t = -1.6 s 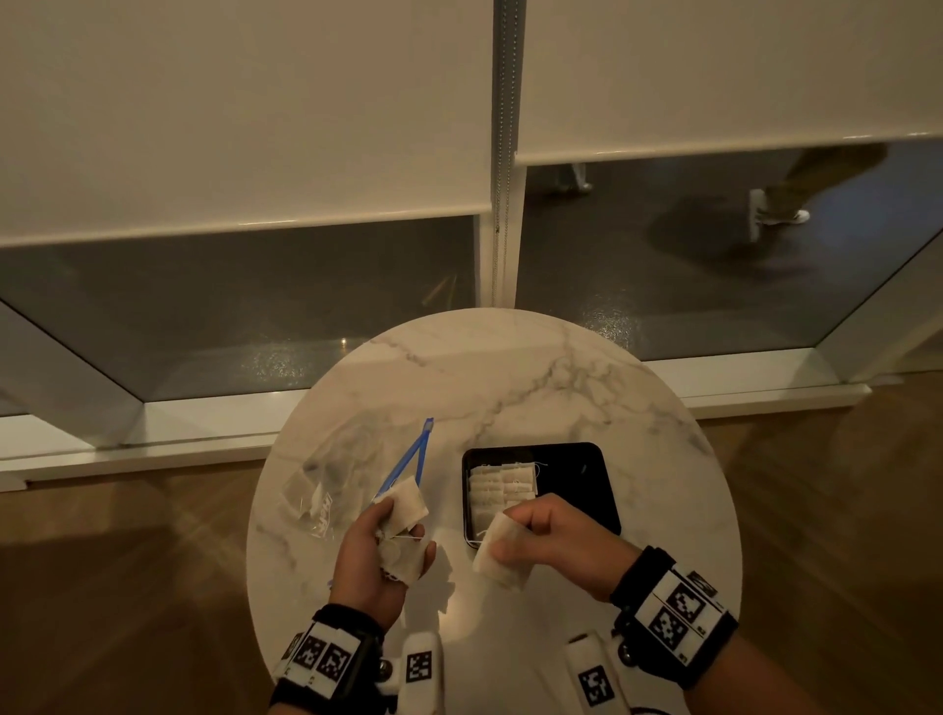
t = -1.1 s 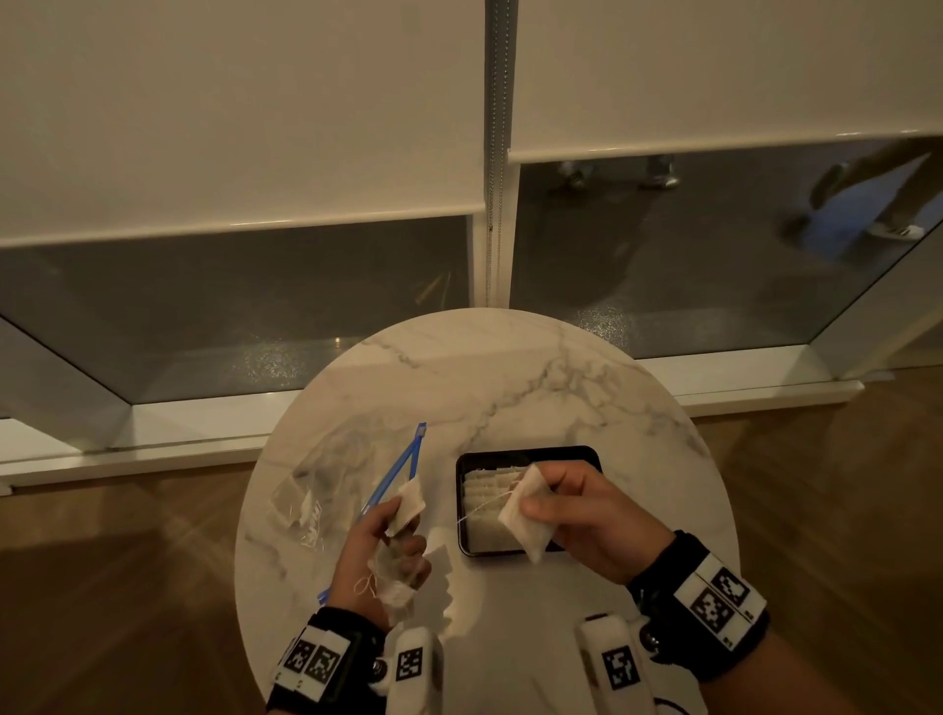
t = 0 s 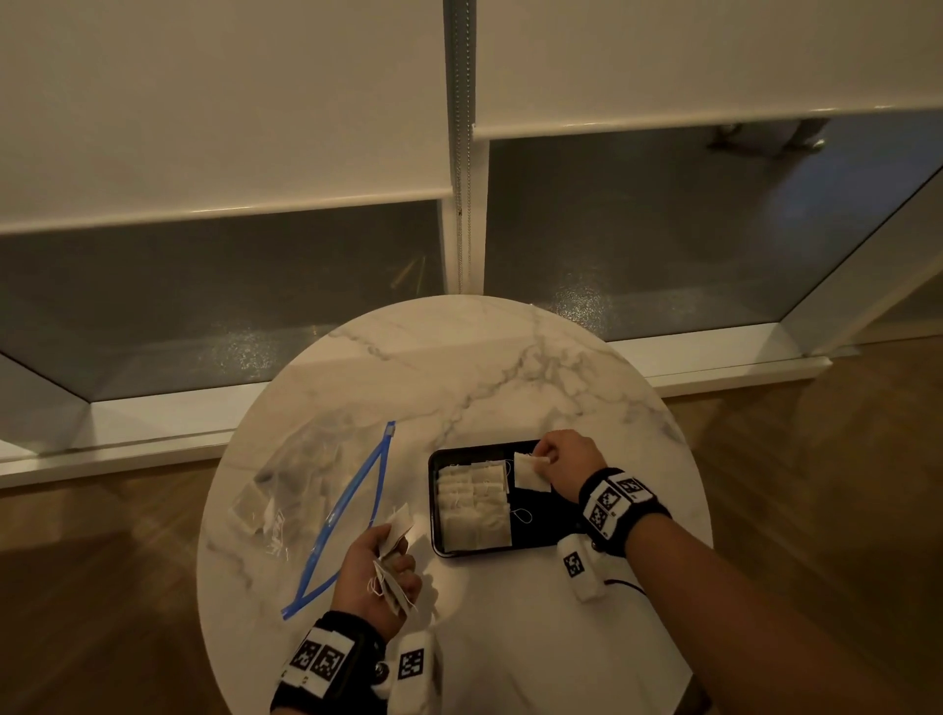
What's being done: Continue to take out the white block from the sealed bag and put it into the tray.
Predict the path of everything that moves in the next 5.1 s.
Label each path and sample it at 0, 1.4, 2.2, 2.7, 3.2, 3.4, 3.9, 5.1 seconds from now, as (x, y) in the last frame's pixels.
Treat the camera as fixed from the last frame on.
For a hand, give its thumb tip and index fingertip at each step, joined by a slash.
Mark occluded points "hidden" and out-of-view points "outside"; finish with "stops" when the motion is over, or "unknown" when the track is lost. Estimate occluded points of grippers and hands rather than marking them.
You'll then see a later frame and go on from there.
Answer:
small bunch of white sachets: (393, 560) (391, 569) (405, 547) (408, 531) (417, 534) (426, 538) (424, 530) (375, 554)
white sachet: hidden hidden hidden hidden (422, 521) (435, 527) (475, 512) (520, 481)
left hand: (392, 529)/(399, 547) (389, 538)/(400, 555) (404, 523)/(421, 517) (407, 512)/(437, 506) (411, 504)/(432, 501) (428, 512)/(443, 502) (426, 508)/(439, 500) (370, 534)/(386, 528)
right hand: (541, 462)/(537, 462) (539, 454)/(531, 453) (424, 556)/(424, 534) (411, 577)/(413, 537) (437, 539)/(433, 535) (455, 534)/(451, 532) (483, 508)/(483, 501) (544, 483)/(538, 485)

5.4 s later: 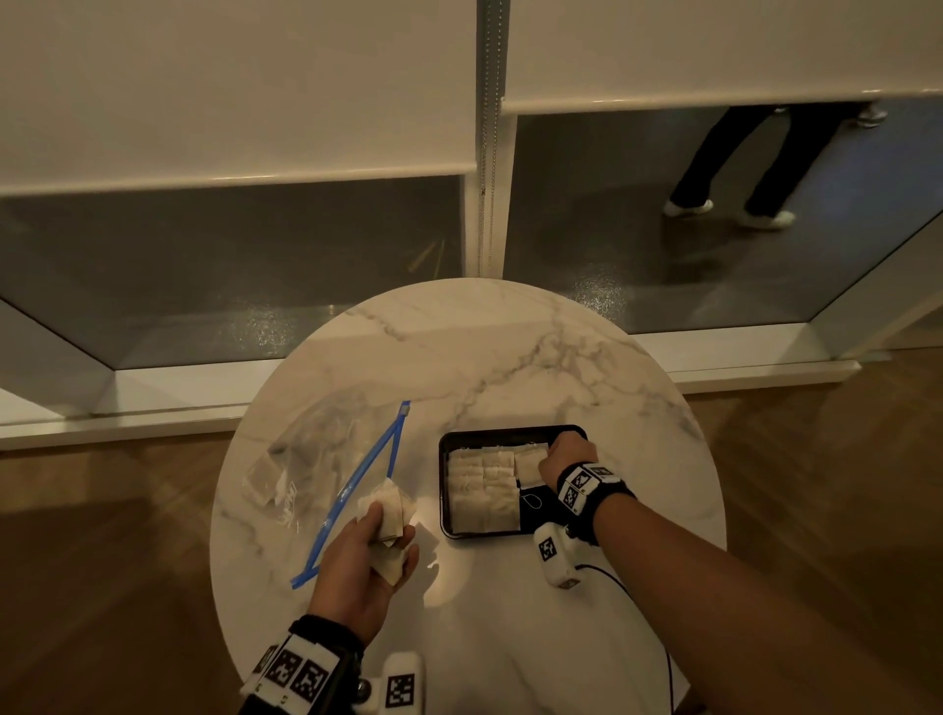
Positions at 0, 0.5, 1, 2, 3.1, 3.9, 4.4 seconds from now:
small bunch of white sachets: (386, 528) (426, 511) (476, 507) (375, 531) (367, 530) (365, 542) (363, 546)
white sachet: hidden (442, 493) (511, 472) (541, 474) (531, 478) stops
left hand: (380, 506)/(395, 501) (421, 489)/(433, 482) (479, 489)/(487, 486) (366, 502)/(381, 499) (357, 499)/(366, 488) (352, 514)/(364, 503) (352, 519)/(364, 510)
right hand: (552, 462)/(551, 464) (522, 465)/(522, 461) (509, 486)/(504, 477) (553, 490)/(552, 485) (544, 476)/(550, 478) stops

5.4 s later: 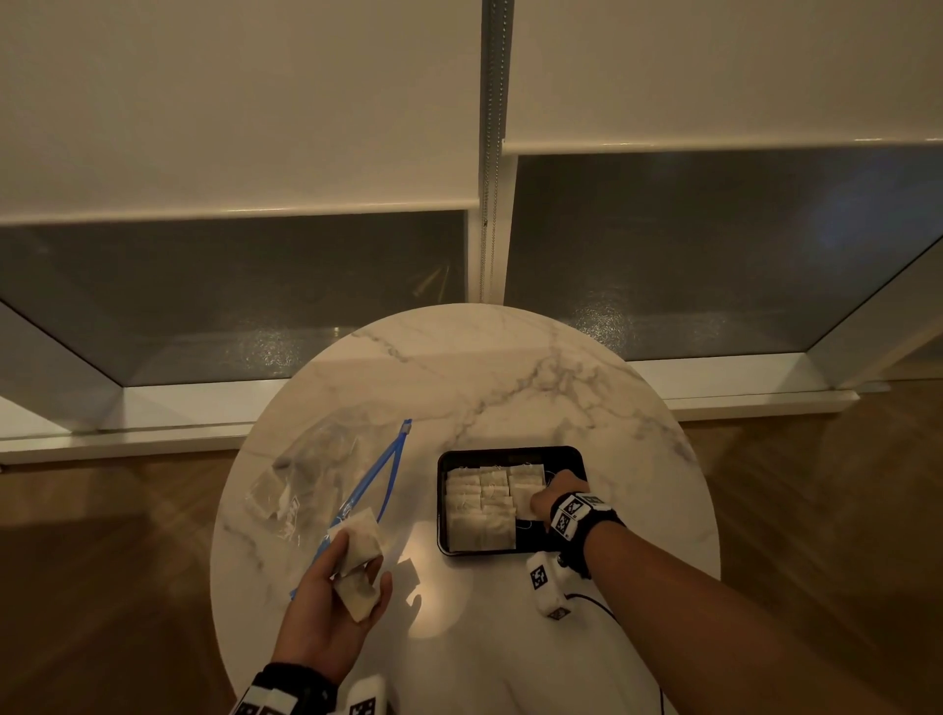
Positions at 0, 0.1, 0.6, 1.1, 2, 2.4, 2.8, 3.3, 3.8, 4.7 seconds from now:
small bunch of white sachets: (358, 563) (357, 562) (358, 559) (359, 558) (360, 551) (373, 544) (388, 539) (436, 551) hidden hidden
white sachet: hidden hidden hidden hidden hidden hidden (391, 512) (447, 511) (539, 514) (521, 497)
left hand: (349, 533)/(358, 526) (348, 532)/(358, 525) (350, 530)/(357, 522) (351, 530)/(358, 524) (353, 521)/(360, 513) (365, 515)/(374, 505) (382, 508)/(393, 503) (442, 503)/(457, 503) (428, 535)/(423, 531) (440, 546)/(436, 528)
right hand: (542, 501)/(547, 507) (542, 503)/(546, 509) (542, 494)/(548, 501) (549, 489)/(557, 482) (529, 484)/(522, 463) (533, 492)/(534, 475) (533, 488)/(534, 462) (457, 504)/(462, 508) (553, 503)/(554, 513) (530, 493)/(533, 498)

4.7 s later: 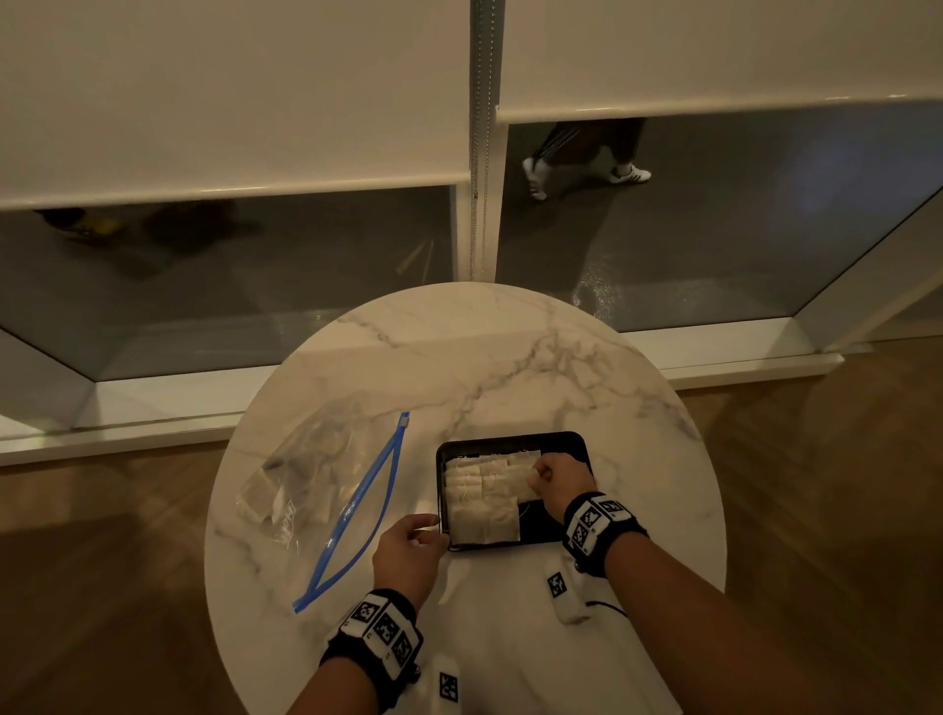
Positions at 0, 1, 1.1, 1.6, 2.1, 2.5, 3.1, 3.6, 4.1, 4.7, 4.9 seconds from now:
left hand: (446, 539)/(440, 521) (440, 533)/(438, 518) (439, 533)/(438, 518) (440, 532)/(434, 519) (438, 529)/(428, 519) (434, 527)/(427, 516) (437, 529)/(428, 519) (441, 530)/(430, 521) (442, 537)/(435, 526) (437, 535)/(431, 526) (424, 538)/(424, 534)
right hand: (535, 479)/(538, 484) (547, 478)/(543, 487) (546, 477)/(544, 487) (538, 486)/(541, 479) (538, 463)/(528, 455) (549, 457)/(541, 463) (553, 481)/(551, 467) (554, 478)/(550, 465) (540, 475)/(545, 471) (540, 469)/(544, 466) (537, 473)/(538, 465)

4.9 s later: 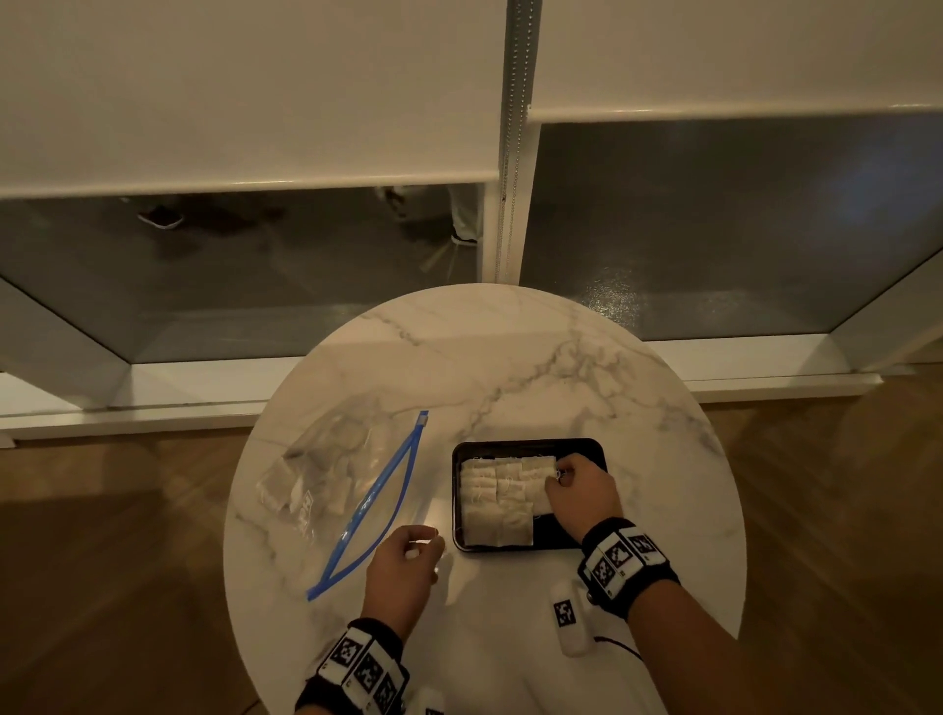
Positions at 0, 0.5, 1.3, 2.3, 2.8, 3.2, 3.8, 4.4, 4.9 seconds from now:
clear zip bag with blue seal: (339, 481) (335, 471) (353, 488) (353, 470) (358, 447) (360, 451) (367, 473) (349, 465) (358, 475)
large bunch of white sachets: hidden hidden hidden hidden hidden hidden hidden (345, 463) (399, 529)
left hand: (436, 537)/(436, 534) (357, 539)/(339, 517) (322, 584)/(326, 569) (307, 554)/(305, 520) (296, 526)/(297, 494) (303, 528)/(309, 508) (296, 497)/(300, 506) (268, 469)/(274, 475) (276, 476)/(264, 478)
right hand: (553, 480)/(555, 472) (400, 517)/(382, 506) (360, 505)/(358, 481) unknown

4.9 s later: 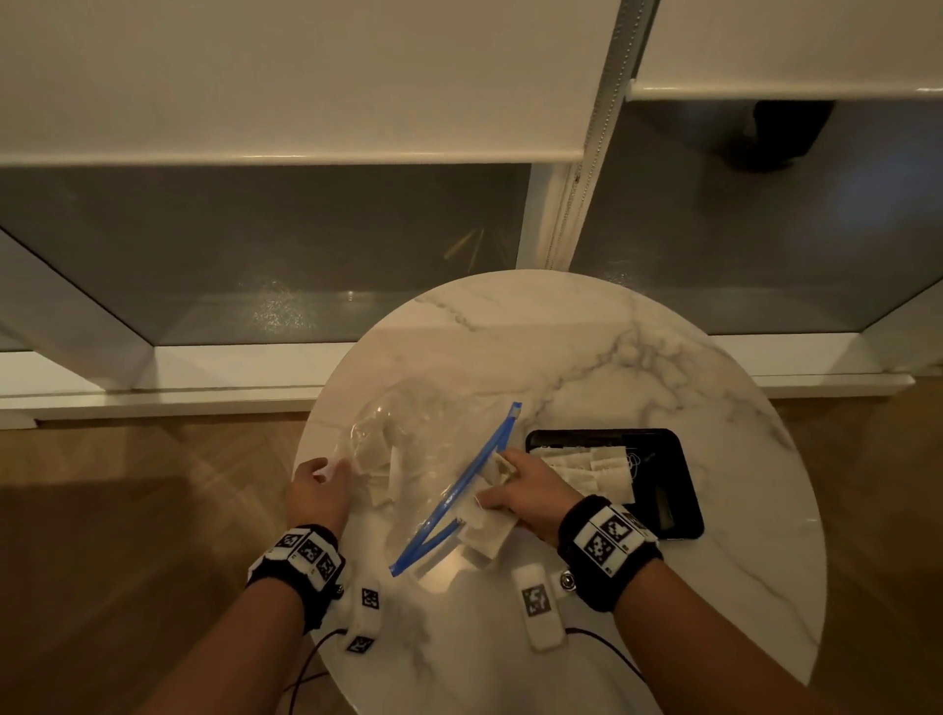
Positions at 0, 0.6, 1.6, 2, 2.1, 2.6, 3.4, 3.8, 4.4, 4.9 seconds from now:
large bunch of white sachets: (488, 516) (584, 569) (586, 568) (553, 558) (541, 565) (506, 552) (488, 553) (494, 550) stops
white sachet: hidden hidden (710, 599) (702, 529) (714, 503) (661, 481) (615, 484) stops
left hand: (345, 460)/(329, 462) (524, 519)/(563, 537) (576, 552)/(580, 526) (549, 547)/(547, 527) (535, 551)/(540, 534) (500, 536)/(501, 518) (479, 532)/(482, 519) (484, 530)/(489, 518) stops
right hand: (471, 501)/(472, 474) (594, 583)/(568, 527) (709, 601)/(685, 558) (714, 532)/(703, 509) (726, 511)/(715, 486) (674, 484)/(676, 473) (633, 496)/(631, 490) (630, 486)/(626, 488) (634, 493)/(635, 498) (643, 491)/(634, 483)

